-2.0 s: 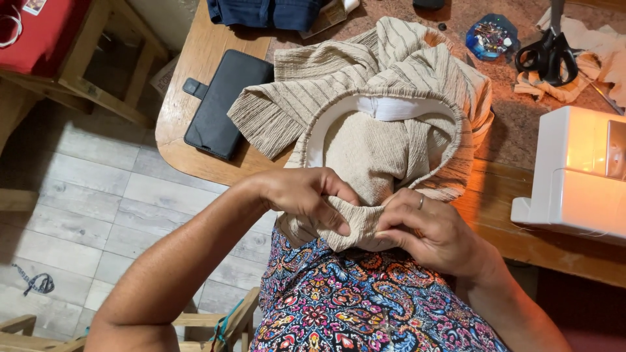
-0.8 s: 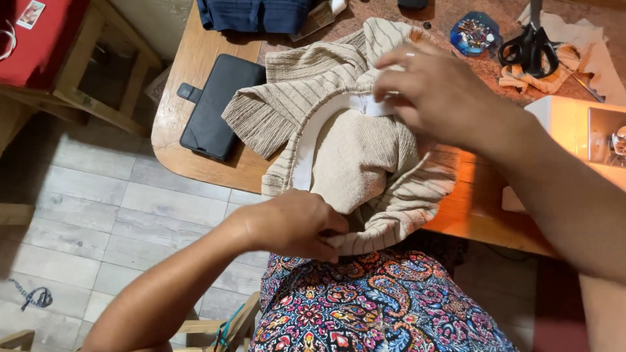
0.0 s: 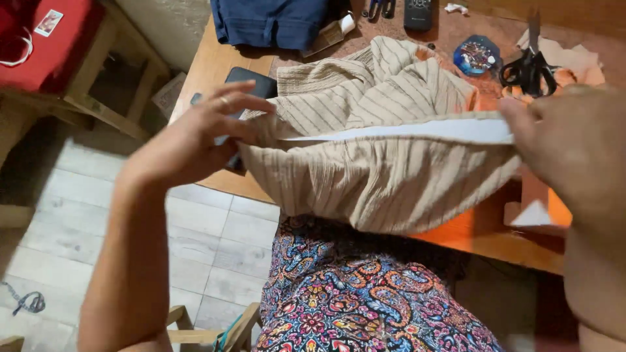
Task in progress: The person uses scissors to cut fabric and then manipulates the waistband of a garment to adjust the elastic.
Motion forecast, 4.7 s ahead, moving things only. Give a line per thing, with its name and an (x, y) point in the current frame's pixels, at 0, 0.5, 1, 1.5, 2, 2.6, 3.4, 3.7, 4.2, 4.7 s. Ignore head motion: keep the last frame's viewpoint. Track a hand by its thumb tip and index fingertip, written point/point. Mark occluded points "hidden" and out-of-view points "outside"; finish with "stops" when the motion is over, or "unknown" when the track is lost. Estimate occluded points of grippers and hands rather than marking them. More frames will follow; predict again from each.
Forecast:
beige striped pants with elastic waistband: (377, 137) (379, 132) (374, 132) (374, 131) (376, 133) (385, 133) (372, 172) (377, 171) (371, 146) (376, 135)
left hand: (226, 143)/(265, 143) (355, 172)/(341, 153) (300, 168)/(293, 174) (297, 160)/(291, 166) (268, 147)/(270, 149) (336, 157)/(340, 117) (267, 324)/(250, 315) (217, 277)/(238, 258) (286, 182)/(291, 163) (360, 181)/(356, 162)
right hand: (507, 98)/(538, 138) (454, 144)/(450, 134) (440, 166)/(435, 159) (442, 167)/(440, 163) (444, 165)/(437, 156) (458, 168)/(448, 163) (452, 243)/(451, 210) (491, 239)/(486, 215) (456, 177)/(466, 158) (401, 176)/(395, 156)

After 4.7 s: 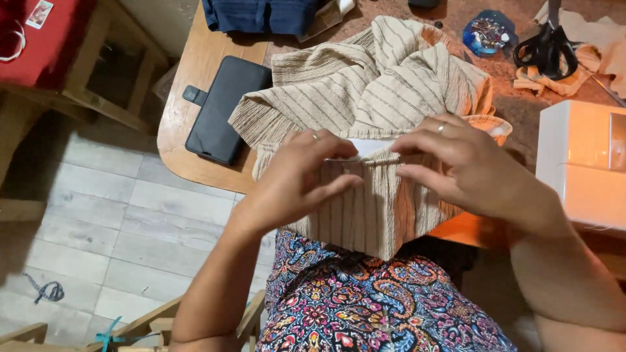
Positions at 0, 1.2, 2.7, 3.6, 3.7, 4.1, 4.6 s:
left hand: (357, 180)/(353, 159) (351, 187)/(359, 173) (357, 209)/(355, 195) (332, 223)/(347, 209) (329, 226)/(348, 204) (352, 224)/(354, 218) (354, 216)/(357, 210)
right hand: (402, 173)/(395, 151) (375, 193)/(368, 145) (371, 206)/(376, 191) (373, 214)/(372, 205) (372, 216)/(374, 206) (371, 220)/(374, 203) (382, 229)/(398, 206)

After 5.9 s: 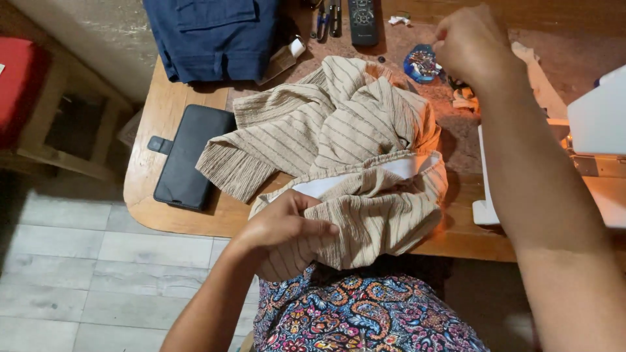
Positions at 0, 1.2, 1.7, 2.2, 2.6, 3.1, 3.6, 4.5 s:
beige striped pants with elastic waistband: (342, 161) (338, 160) (338, 164) (329, 162) (335, 158) stops
left hand: (336, 231)/(335, 231) (336, 231)/(336, 229) (335, 233)/(331, 233) (334, 233)/(331, 233) (328, 230)/(327, 230) (330, 233)/(325, 233) (324, 234)/(311, 234) (326, 240)/(328, 234)
right hand: (439, 45)/(433, 55) (420, 61)/(421, 65) (445, 31)/(441, 30) (375, 178)/(364, 174) (349, 213)/(338, 210) (346, 215)/(338, 211) (343, 220)/(336, 215) (341, 222)/(330, 219)

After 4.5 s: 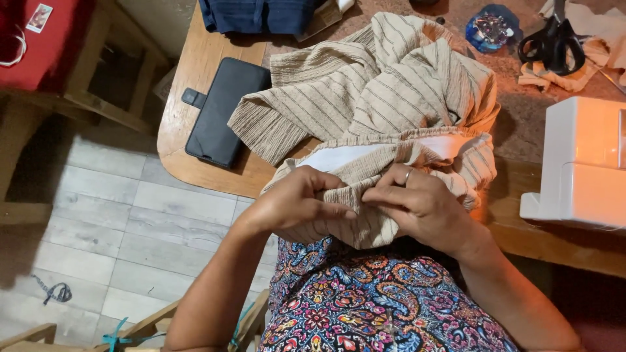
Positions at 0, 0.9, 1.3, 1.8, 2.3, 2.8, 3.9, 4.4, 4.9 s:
beige striped pants with elastic waistband: (377, 127) (376, 132) (376, 134) (390, 163) (358, 137) (362, 133) (368, 132) (371, 131) (371, 129)
left hand: (353, 215)/(356, 209) (325, 216)/(332, 213) (374, 235)/(360, 236) (338, 339)/(329, 336) (259, 147)/(243, 155) (347, 167)/(337, 155) (366, 199)/(352, 174) (359, 203)/(357, 179) (353, 193)/(346, 174)
right hand: (372, 198)/(361, 194) (421, 204)/(429, 179) (434, 230)/(431, 201) outside/(587, 22) (474, 119)/(481, 126) (389, 152)/(382, 125) (367, 195)/(365, 160) (382, 207)/(369, 167) (384, 189)/(379, 162)

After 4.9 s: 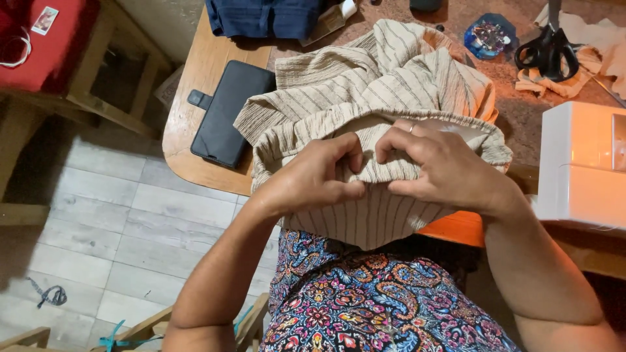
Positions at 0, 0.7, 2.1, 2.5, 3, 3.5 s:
left hand: (359, 191)/(352, 172) (328, 189)/(332, 171) (361, 209)/(357, 208) (377, 212)/(364, 210) (370, 214)/(366, 207) (369, 209)/(343, 204)
right hand: (388, 188)/(383, 161) (395, 177)/(391, 176) (391, 179)/(380, 161) (394, 189)/(390, 169) (511, 30)/(493, 27) (480, 50)/(480, 45)

